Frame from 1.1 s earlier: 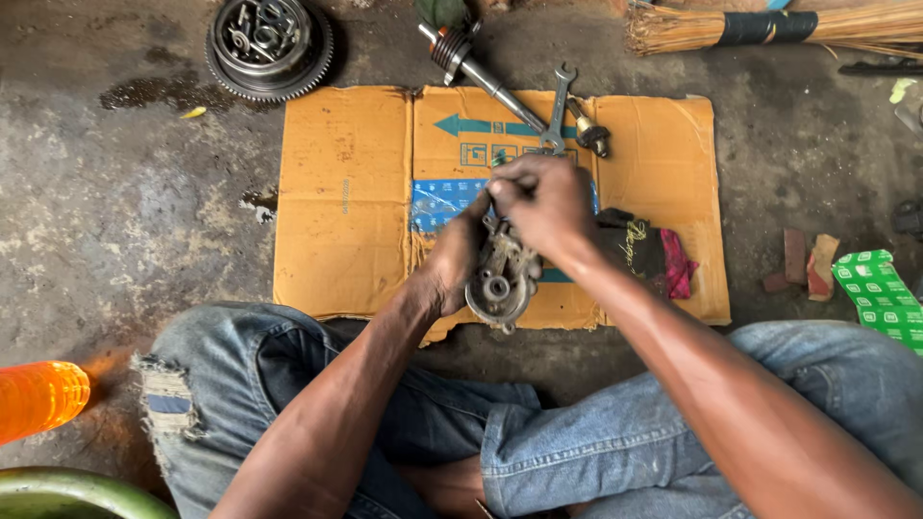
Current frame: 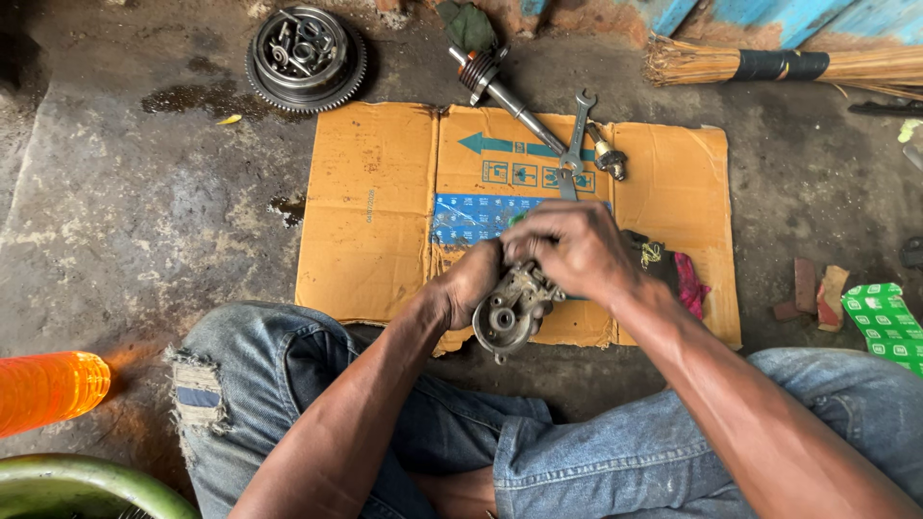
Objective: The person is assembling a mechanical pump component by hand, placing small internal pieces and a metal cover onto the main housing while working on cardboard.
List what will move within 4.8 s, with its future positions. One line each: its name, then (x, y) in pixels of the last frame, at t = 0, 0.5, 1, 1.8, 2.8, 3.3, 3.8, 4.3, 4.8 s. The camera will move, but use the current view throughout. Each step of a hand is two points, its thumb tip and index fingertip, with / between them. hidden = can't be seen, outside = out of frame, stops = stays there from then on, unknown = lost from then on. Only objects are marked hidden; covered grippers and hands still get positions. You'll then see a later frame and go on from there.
grey metal pump housing with wire: (512, 307) (511, 309) (512, 309) (520, 281) (517, 284) (520, 287) (522, 287) (507, 264) (508, 266)
small reddish-brown sandpaper piece: hidden hidden hidden hidden hidden hidden (505, 246) (547, 224) (548, 230)
left hand: (519, 243)/(545, 266) (507, 233)/(549, 267) (515, 239)/(545, 260) (491, 230)/(523, 238) (487, 230)/(513, 235) (493, 230)/(524, 230) (496, 229)/(532, 235) (477, 196)/(526, 222) (479, 206)/(526, 224)
right hand: (517, 246)/(505, 242) (517, 248)/(509, 251) (519, 232)/(513, 231) (511, 208)/(528, 220) (499, 223)/(509, 227) (502, 231)/(512, 234) (501, 225)/(510, 226) (547, 204)/(551, 208) (537, 208)/(546, 215)

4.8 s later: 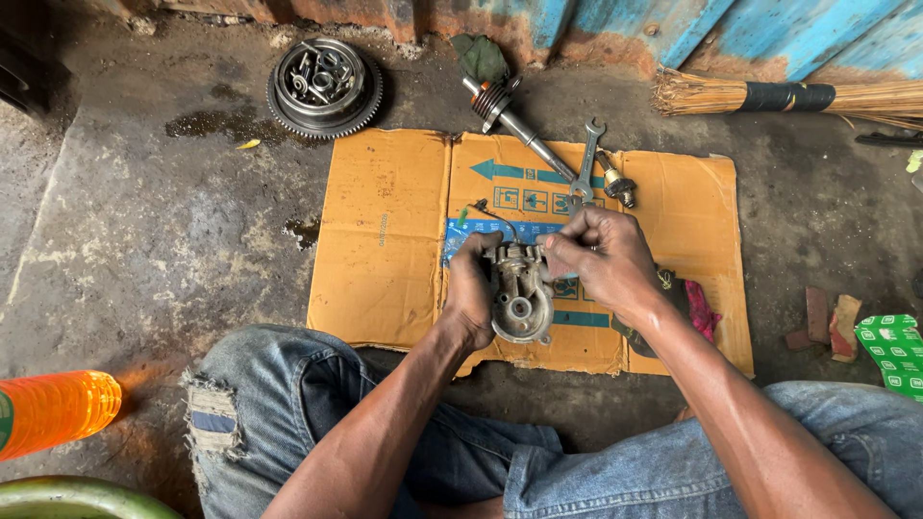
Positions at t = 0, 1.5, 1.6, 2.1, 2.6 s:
right hand: (547, 238)/(555, 244) (575, 226)/(559, 225) (553, 226)/(553, 223) (541, 237)/(543, 243) (535, 241)/(545, 246)

